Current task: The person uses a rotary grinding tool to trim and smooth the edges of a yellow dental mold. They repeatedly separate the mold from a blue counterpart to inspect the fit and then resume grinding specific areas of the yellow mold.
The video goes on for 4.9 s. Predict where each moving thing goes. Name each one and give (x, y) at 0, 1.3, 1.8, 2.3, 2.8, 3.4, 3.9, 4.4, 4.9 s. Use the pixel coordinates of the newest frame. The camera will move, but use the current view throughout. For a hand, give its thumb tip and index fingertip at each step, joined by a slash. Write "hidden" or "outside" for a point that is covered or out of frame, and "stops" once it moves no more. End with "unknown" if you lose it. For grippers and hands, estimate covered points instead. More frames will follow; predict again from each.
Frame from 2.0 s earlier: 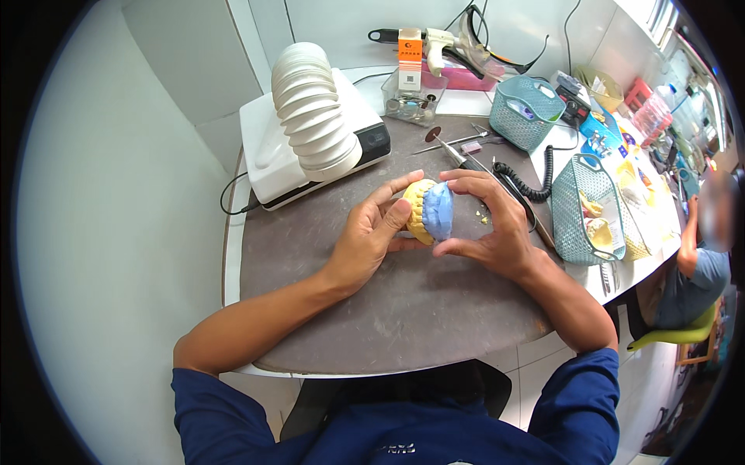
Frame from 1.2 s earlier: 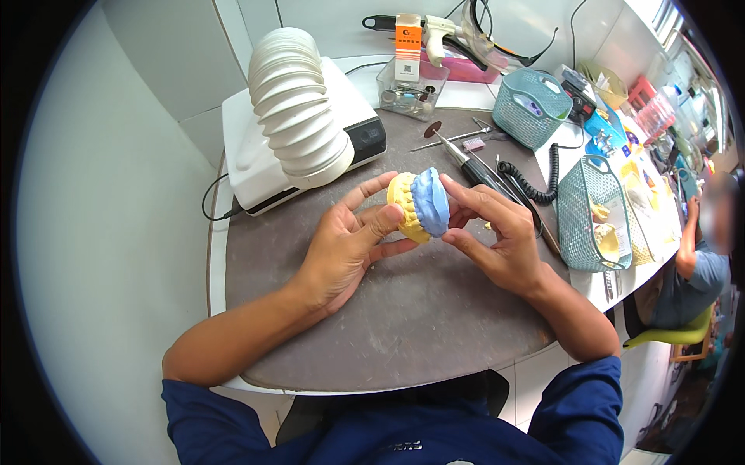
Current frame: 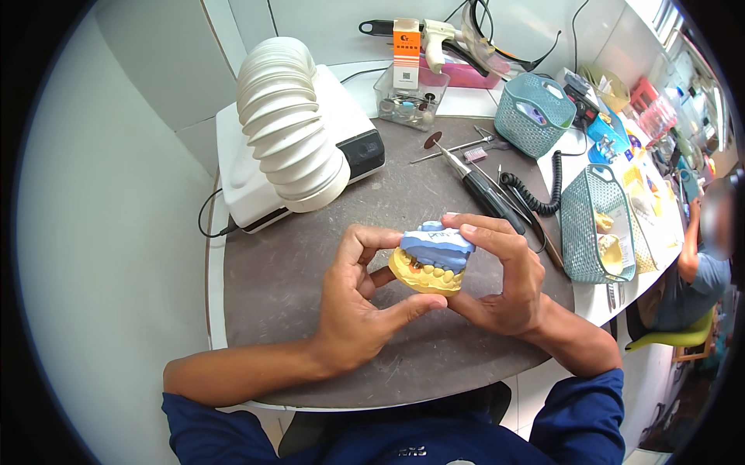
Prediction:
yellow dental mold: (425, 277) (439, 298) (441, 311) (459, 286) (460, 284) (463, 287) (462, 292) (438, 290) (434, 309)
blue dental mold: (438, 246) (443, 256) (440, 268) (445, 251) (446, 256) (447, 259) (446, 261) (432, 253) (428, 263)
left hand: (443, 305)/(400, 241) (414, 278)/(425, 225) (418, 294)/(432, 235) (420, 295)/(427, 240) (414, 297)/(427, 252) (416, 303)/(427, 254) (413, 300)/(428, 255) (415, 292)/(418, 235) (417, 298)/(419, 237)
right hand: (436, 286)/(466, 229) (448, 289)/(469, 238) (447, 300)/(461, 248) (447, 294)/(458, 221) (444, 293)/(454, 223) (445, 294)/(455, 229) (446, 293)/(453, 233) (448, 289)/(455, 235) (453, 295)/(454, 247)

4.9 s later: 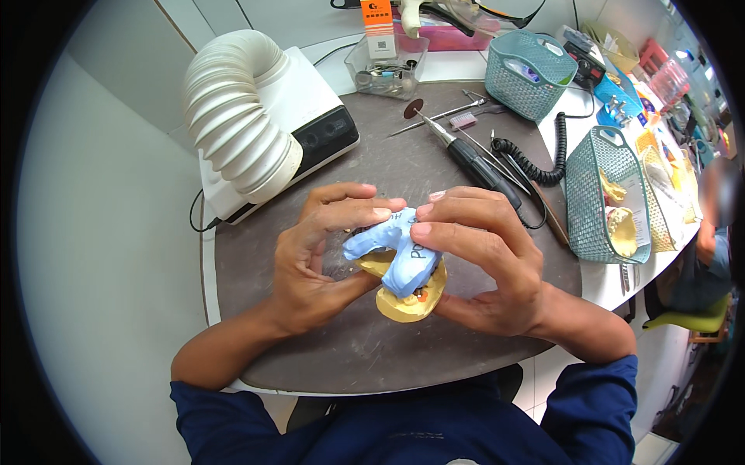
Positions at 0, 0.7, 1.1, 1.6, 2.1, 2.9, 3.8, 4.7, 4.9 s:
yellow dental mold: (407, 295) (409, 298) (405, 302) (408, 287) (399, 253) (391, 246) (406, 246) stops
blue dental mold: (400, 245) (401, 247) (400, 255) (407, 250) (408, 228) (430, 196) stops
rotary grinding tool with disc: (470, 162) (470, 162) (470, 162) (470, 162) (470, 162) (466, 139) (485, 266) stops
left hand: (395, 282)/(387, 217) (395, 282)/(387, 219) (399, 286)/(397, 223) (409, 294)/(393, 208) (395, 261)/(392, 229) (380, 260)/(383, 216) (411, 315)/(393, 255) stops
right hand: (434, 279)/(415, 229) (436, 283)/(416, 235) (434, 291)/(410, 238) (428, 291)/(415, 223) (413, 271)/(409, 214) (462, 142)/(467, 123) (428, 303)/(488, 265) stops

